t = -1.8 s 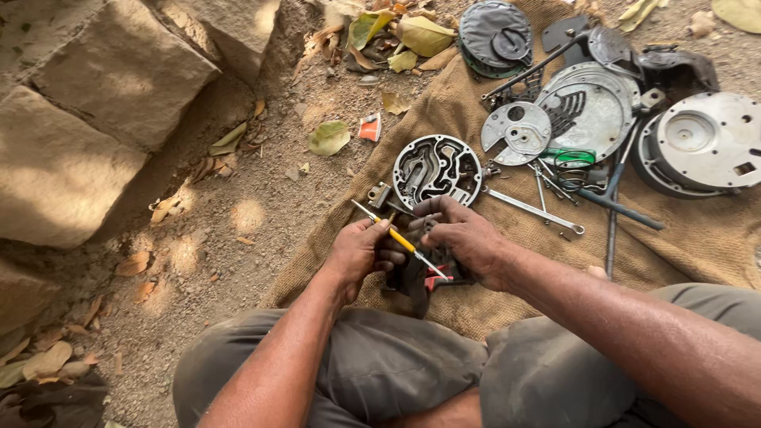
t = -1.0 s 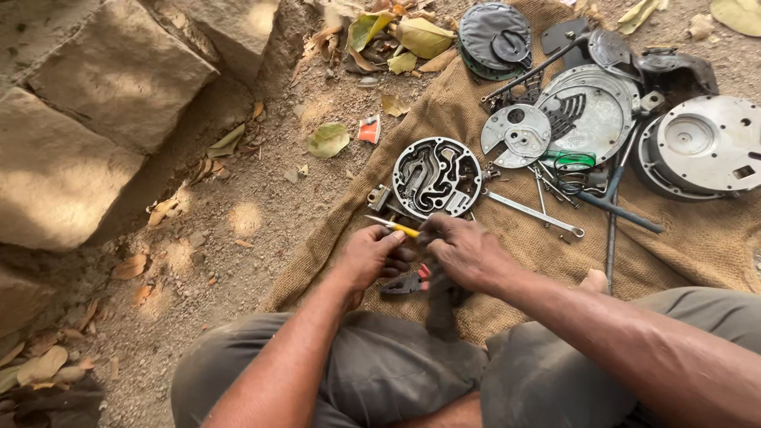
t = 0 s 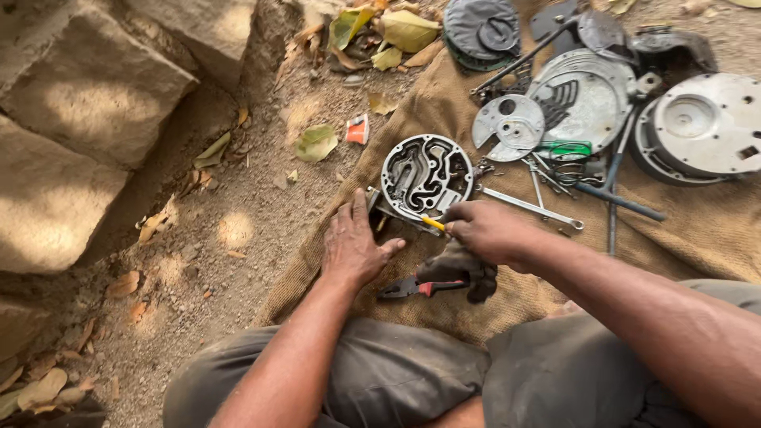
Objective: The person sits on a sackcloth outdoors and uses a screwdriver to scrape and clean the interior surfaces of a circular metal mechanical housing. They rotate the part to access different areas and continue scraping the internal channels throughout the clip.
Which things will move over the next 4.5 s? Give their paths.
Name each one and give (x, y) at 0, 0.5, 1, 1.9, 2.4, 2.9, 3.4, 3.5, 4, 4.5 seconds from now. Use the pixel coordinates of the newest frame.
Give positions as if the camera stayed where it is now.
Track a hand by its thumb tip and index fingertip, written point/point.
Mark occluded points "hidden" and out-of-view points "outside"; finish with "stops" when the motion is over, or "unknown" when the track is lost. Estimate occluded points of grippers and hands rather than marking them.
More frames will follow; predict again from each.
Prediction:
yellow-handled screwdriver: (436, 225) (427, 239) (437, 226) (440, 226) (430, 232) (430, 235) (437, 226) (432, 231) (437, 221) (435, 225)
dark cloth rag: (464, 269) (435, 290) (474, 278) (485, 269) (466, 283) (452, 280) (467, 272) (453, 276) (461, 266) (464, 270)
left hand: (403, 243)/(355, 191) (409, 233)/(360, 202) (406, 227)/(361, 198) (403, 230)/(366, 207) (401, 231)/(362, 209) (401, 233)/(360, 214) (399, 231)/(363, 212) (401, 229)/(363, 212) (396, 230)/(362, 209) (398, 227)/(361, 205)
right hand: (452, 228)/(448, 224) (438, 246)/(440, 242) (448, 233)/(448, 231) (452, 229)/(447, 227) (436, 236)/(437, 231) (452, 252)/(455, 249) (451, 236)/(452, 229) (453, 247)/(453, 233) (451, 234)/(449, 228) (448, 233)/(448, 229)

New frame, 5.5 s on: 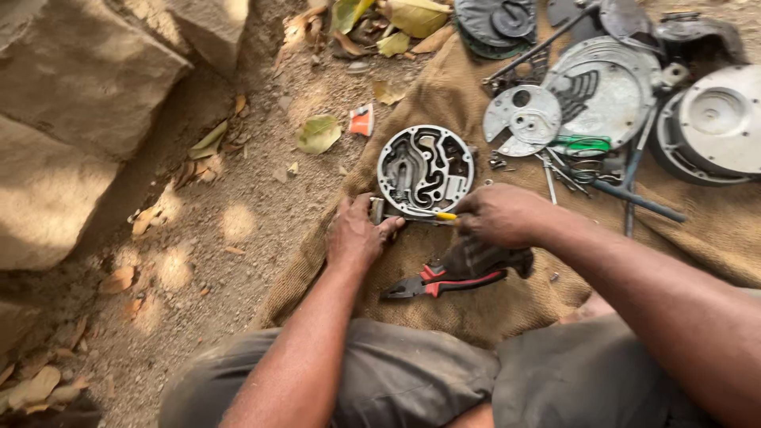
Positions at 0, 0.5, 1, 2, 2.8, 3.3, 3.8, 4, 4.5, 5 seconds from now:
yellow-handled screwdriver: (447, 216) (443, 215) (439, 227) (448, 221) (443, 218) (432, 219) (428, 220) (443, 231) (435, 223) (434, 231)
dark cloth rag: (485, 258) (479, 256) (480, 282) (473, 266) (484, 259) (452, 262) (448, 262) (462, 276) (455, 271) (448, 276)
right hand: (456, 223)/(455, 216) (451, 223)/(449, 221) (449, 229)/(452, 225) (456, 227)/(455, 219) (451, 222)/(467, 229) (444, 220)/(436, 231) (437, 217)/(433, 232) (452, 231)/(442, 242) (447, 227)/(431, 226) (439, 229)/(431, 239)

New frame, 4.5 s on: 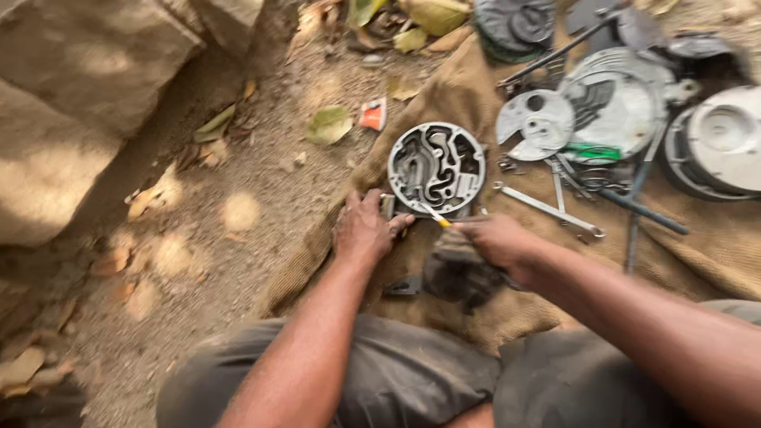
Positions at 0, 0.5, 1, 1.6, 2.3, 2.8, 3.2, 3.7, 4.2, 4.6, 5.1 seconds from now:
yellow-handled screwdriver: (445, 222) (442, 230) (442, 225) (446, 234) (457, 232) (446, 230) (448, 221) (435, 222) (435, 218) (434, 219) (452, 221)
dark cloth rag: (461, 271) (454, 275) (450, 271) (448, 283) (451, 287) (452, 286) (458, 282) (435, 273) (441, 281) (441, 284) (462, 291)
right hand: (457, 227)/(440, 225) (448, 229)/(439, 238) (452, 229)/(442, 242) (457, 245)/(450, 245) (471, 250)/(469, 233) (459, 244)/(455, 224) (462, 236)/(460, 221) (442, 248)/(454, 208) (445, 248)/(452, 203) (448, 242)/(451, 216) (476, 247)/(474, 230)

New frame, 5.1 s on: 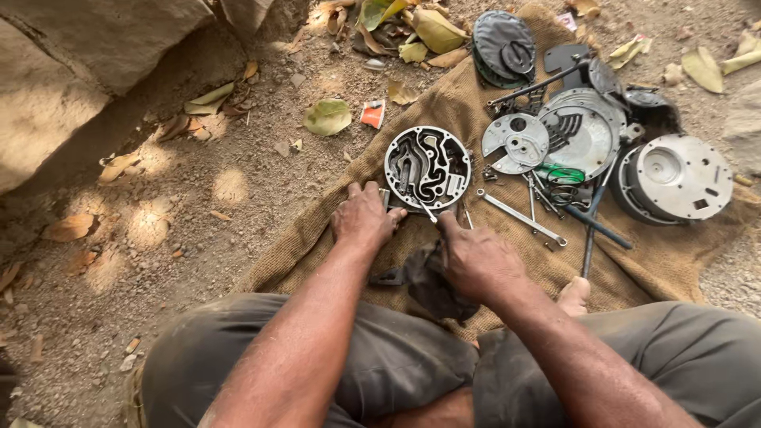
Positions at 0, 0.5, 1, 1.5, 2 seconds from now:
yellow-handled screwdriver: (434, 220) (430, 213) (417, 208) (423, 210) (420, 214)
dark cloth rag: (436, 285) (441, 275) (422, 276) (431, 279) (430, 284)
right hand: (455, 244)/(451, 231) (457, 235)/(447, 218) (427, 244)/(428, 218) (438, 243)/(430, 217) (431, 240)/(429, 218)

